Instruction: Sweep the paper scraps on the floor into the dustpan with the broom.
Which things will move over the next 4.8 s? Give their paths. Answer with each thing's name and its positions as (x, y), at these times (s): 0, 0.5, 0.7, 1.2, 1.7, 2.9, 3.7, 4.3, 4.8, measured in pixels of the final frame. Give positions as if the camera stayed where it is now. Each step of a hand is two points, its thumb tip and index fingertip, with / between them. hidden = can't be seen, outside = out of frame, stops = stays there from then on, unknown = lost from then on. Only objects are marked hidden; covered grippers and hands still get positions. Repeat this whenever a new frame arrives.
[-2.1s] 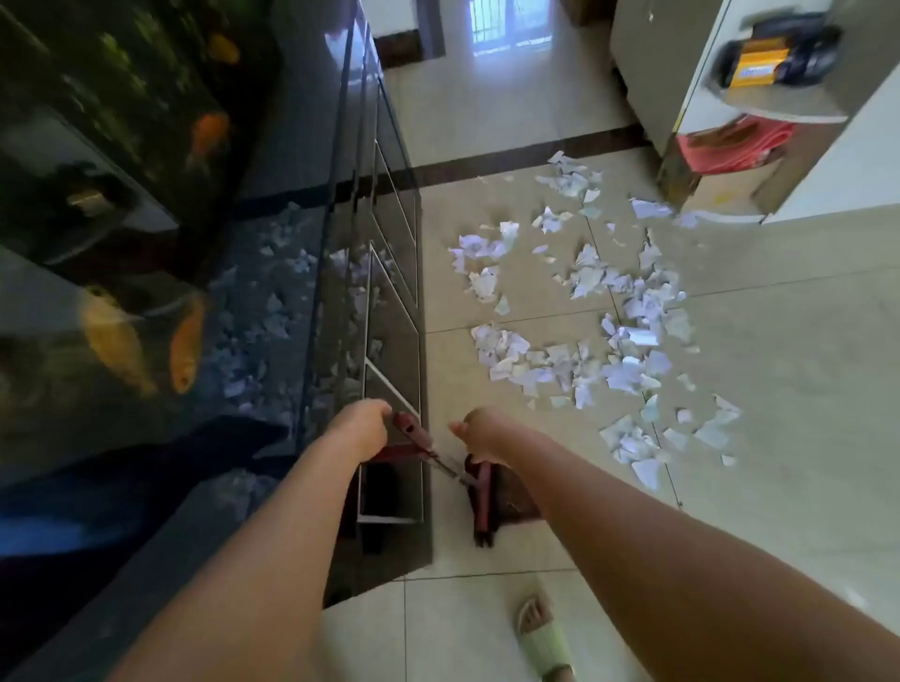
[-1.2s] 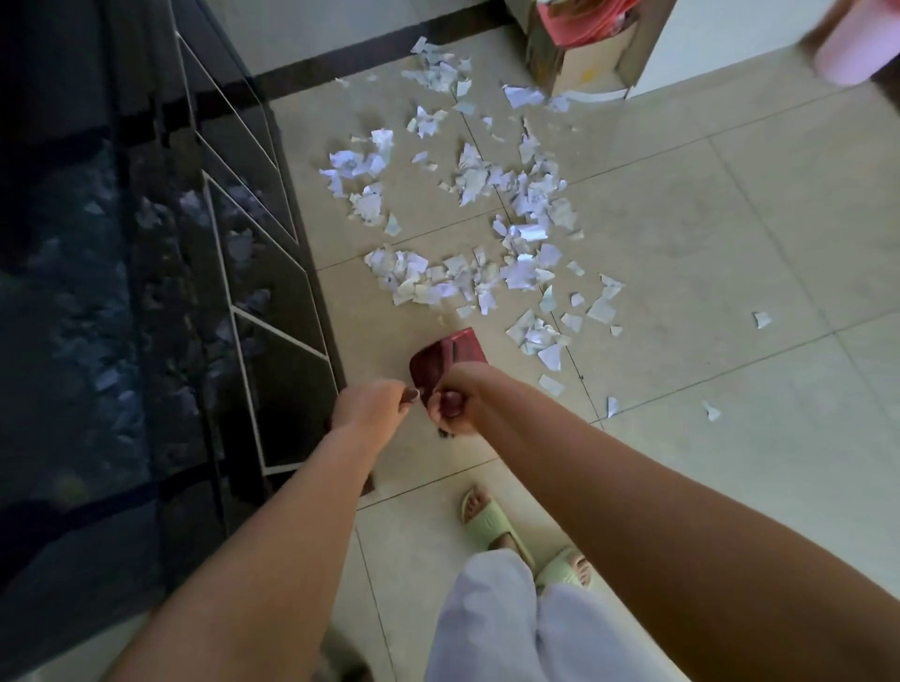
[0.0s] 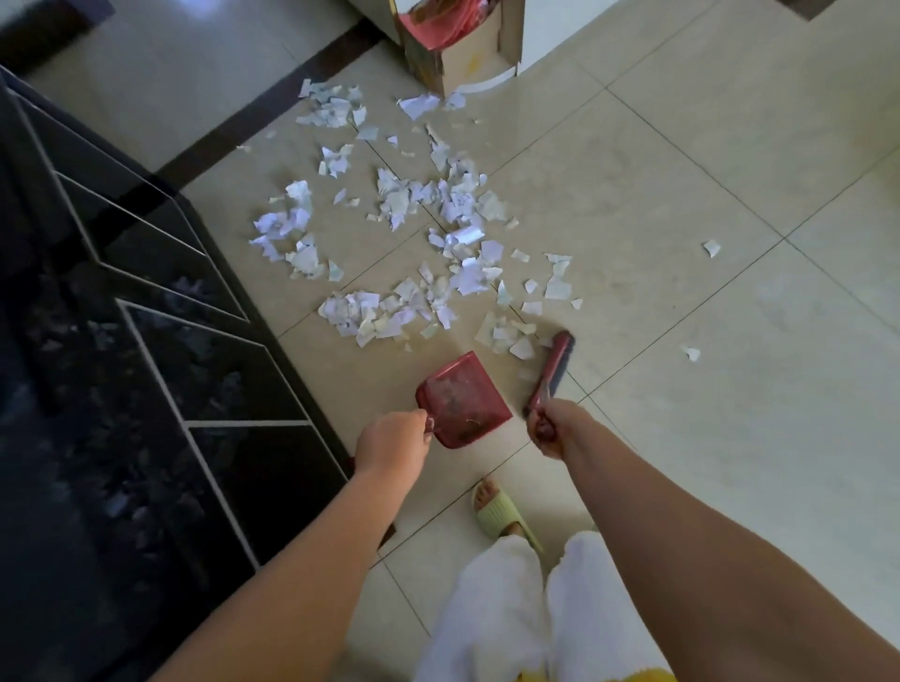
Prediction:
red long-handled dustpan: (460, 402) (497, 356) (554, 326) (600, 276) (524, 226) (548, 113) (452, 108) (408, 76) (409, 23)
red broom with metal handle: (550, 380) (584, 307) (709, 290) (722, 274) (570, 198) (622, 84) (487, 87) (492, 21) outside
white paper scraps: (415, 239) (412, 224) (430, 210) (430, 210) (431, 166) (479, 32) (402, 47) (366, 41) outside
left hand: (426, 426)/(419, 425) (461, 371)/(450, 370) (517, 339)/(505, 340) (567, 288)/(552, 292) (502, 243)/(493, 248) (525, 126)/(515, 139) (429, 128)/(427, 141) (389, 102)/(389, 113) (388, 48)/(393, 55)
right hand: (539, 420)/(535, 412) (603, 367)/(605, 361) (706, 360)/(709, 356) (720, 319)/(728, 311) (596, 236)/(602, 226) (644, 125)/(650, 112) (513, 112)/(513, 98) (511, 49)/(506, 40) (475, 8)/outside

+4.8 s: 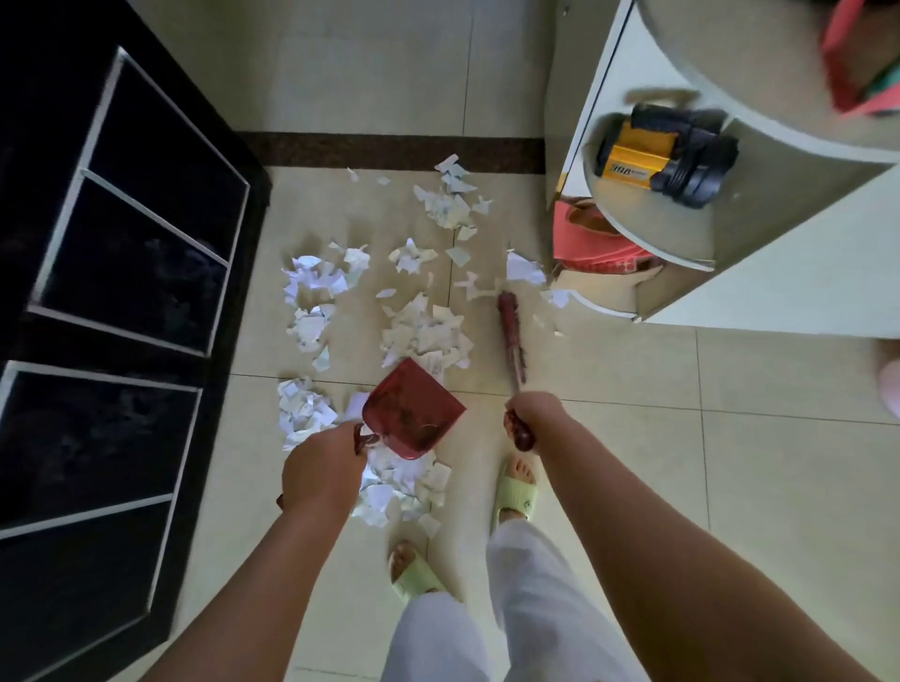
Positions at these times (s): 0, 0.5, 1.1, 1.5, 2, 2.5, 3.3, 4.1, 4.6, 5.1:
red long-handled dustpan: (411, 411) (449, 350) (421, 296) (374, 243) (353, 217) (339, 192) (331, 161) (357, 100) (343, 103) (318, 138)
red broom with metal handle: (515, 359) (577, 316) (549, 287) (491, 228) (447, 200) (452, 189) (414, 124) (463, 38) (423, 62) (373, 93)
white paper scraps: (401, 352) (415, 311) (397, 307) (370, 271) (343, 237) (342, 236) (344, 178) (359, 131) (346, 141) (327, 172)
left hand: (351, 438)/(351, 449) (395, 388)/(393, 400) (378, 335)/(378, 346) (335, 277)/(335, 287) (314, 243)/(315, 253) (305, 229)/(305, 239) (297, 189)/(300, 196) (328, 122)/(327, 132) (317, 132)/(321, 142) (292, 162)/(294, 173)
right hand: (518, 414)/(513, 409) (560, 358)/(558, 357) (560, 339)/(550, 338) (508, 293)/(498, 289) (474, 244)/(470, 239) (465, 222)/(460, 219) (452, 161)/(446, 153) (490, 72)/(489, 58) (449, 89)/(445, 95) (434, 109)/(433, 106)

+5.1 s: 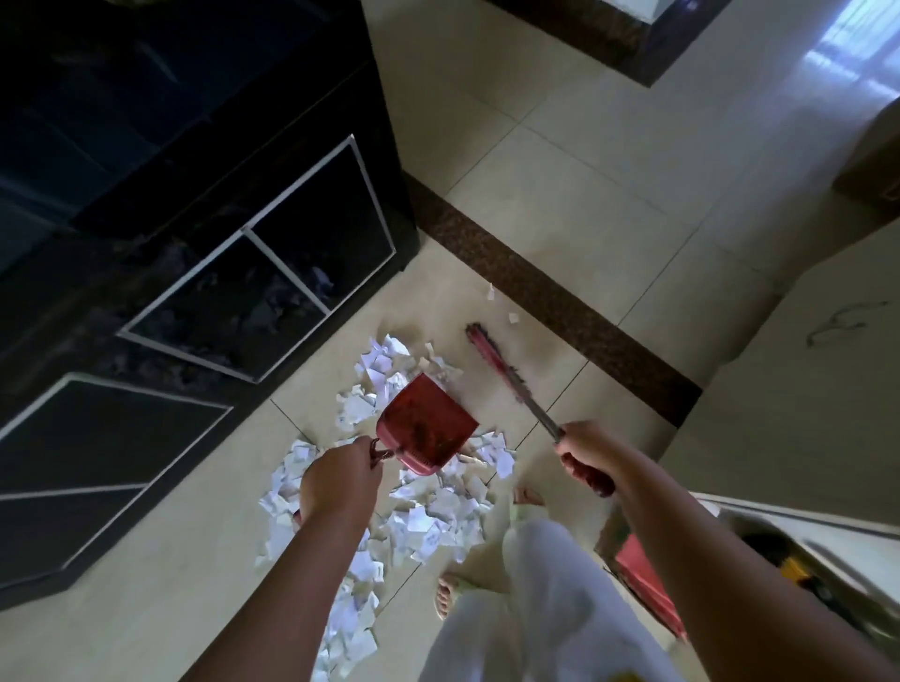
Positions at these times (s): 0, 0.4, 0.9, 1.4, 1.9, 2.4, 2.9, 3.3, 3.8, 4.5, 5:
red long-handled dustpan: (423, 426) (434, 380) (416, 359) (383, 399) (344, 463) (271, 571) (297, 630) outside outside outside outside
red broom with metal handle: (517, 387) (558, 280) (471, 295) (410, 294) (409, 349) (382, 466) (490, 498) (419, 586) outside outside outside
white paper scraps: (401, 485) (401, 423) (408, 406) (372, 427) (367, 466) (353, 507) (362, 518) (342, 523) (337, 532) stops
left hand: (376, 447)/(374, 450) (383, 404)/(377, 412) (371, 398)/(361, 414) (323, 456)/(327, 473) (297, 511)/(292, 518) (235, 620)/(239, 615) outside outside outside outside outside
right hand: (567, 454)/(567, 458) (579, 316)/(583, 321) (520, 329)/(515, 335) (448, 319)/(449, 328) (491, 376)/(466, 362) (440, 526)/(440, 519) (540, 555)/(536, 567) (495, 628)/(498, 637) outside outside outside

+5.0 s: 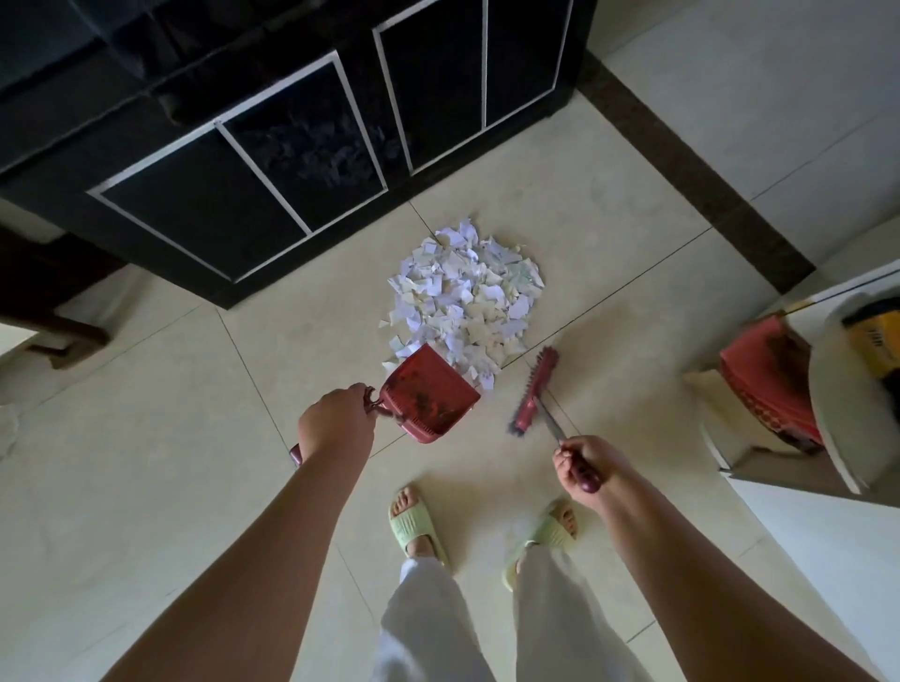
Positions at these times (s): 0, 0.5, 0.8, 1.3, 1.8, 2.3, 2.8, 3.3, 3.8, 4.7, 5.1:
red long-handled dustpan: (426, 395) (311, 391) (285, 374) (306, 337) (347, 250) (378, 232) (344, 174) (296, 149) (238, 190) (187, 250) (188, 237)
red broom with metal handle: (543, 411) (407, 408) (388, 405) (402, 316) (361, 202) (405, 199) (401, 143) (373, 132) (316, 183) (262, 370) (272, 298)
white paper scraps: (461, 302) (456, 305) (447, 306) (463, 294) (463, 294) (478, 281) (452, 282) (418, 256) (372, 255) (283, 245) (286, 227)
left hand: (367, 401)/(360, 401) (265, 387)/(266, 386) (243, 369)/(244, 367) (263, 320)/(262, 320) (299, 234)/(297, 240) (319, 205)/(318, 211) (294, 159)/(297, 170) (252, 131)/(260, 142) (196, 170)/(199, 178) (161, 217)/(160, 223) (165, 208)/(166, 212)
right hand: (559, 450)/(560, 445) (413, 437)/(411, 432) (388, 440)/(404, 442) (408, 381)/(407, 376) (377, 234)/(377, 234) (424, 237)/(423, 235) (403, 161)/(413, 174) (377, 163)/(391, 176) (302, 217)/(335, 235) (244, 385)/(240, 381) (263, 324)/(255, 320)

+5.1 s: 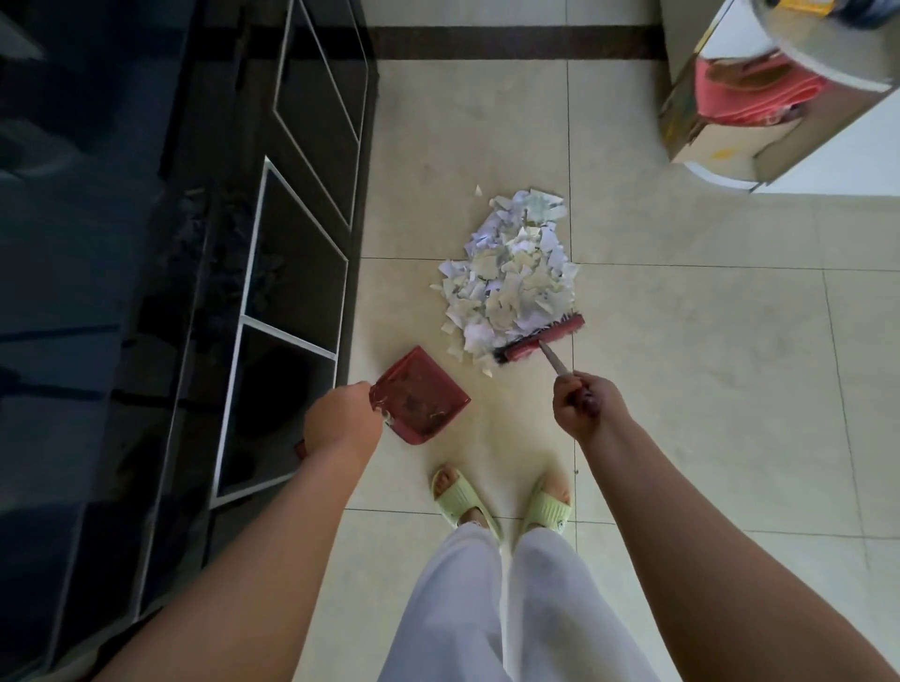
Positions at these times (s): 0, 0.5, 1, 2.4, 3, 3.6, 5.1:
red long-handled dustpan: (416, 397) (392, 389) (383, 384) (478, 288) (514, 237) (523, 228) (532, 263)
red broom with metal handle: (548, 352) (499, 357) (478, 300) (582, 186) (612, 189) (603, 216) (575, 266)
white paper scraps: (510, 278) (489, 270) (483, 260) (537, 217) (554, 206) (553, 201) (546, 259)
left hand: (371, 398)/(368, 403) (344, 395)/(343, 405) (333, 387)/(331, 394) (433, 272)/(428, 279) (473, 220)/(475, 232) (486, 235)/(479, 239) (518, 245)/(507, 242)
right hand: (565, 378)/(570, 376) (511, 367)/(511, 357) (500, 360)/(502, 360) (631, 252)/(612, 237) (648, 248)/(627, 251) (655, 274)/(636, 274) (590, 336)/(589, 351)

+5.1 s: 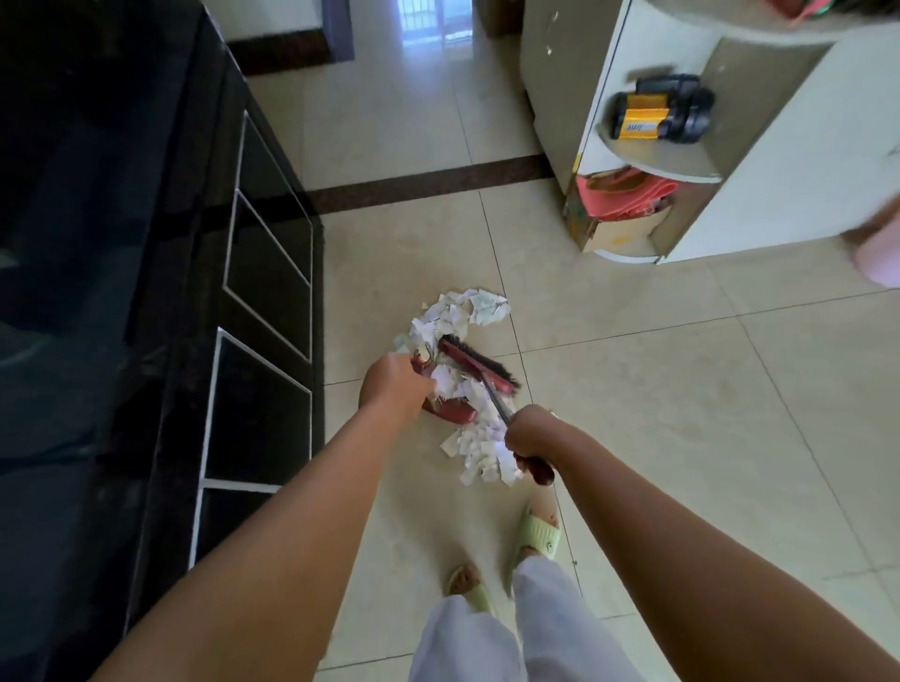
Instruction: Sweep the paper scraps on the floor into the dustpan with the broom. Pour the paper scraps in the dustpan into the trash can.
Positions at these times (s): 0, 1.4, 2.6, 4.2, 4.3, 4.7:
red long-handled dustpan: (450, 391) outside outside outside outside outside
red broom with metal handle: (488, 385) outside outside outside outside outside
white paper scraps: (464, 382) outside outside outside outside outside
left hand: (435, 379)/(426, 376) outside outside outside outside outside
right hand: (516, 443)/(516, 460) outside outside outside outside outside

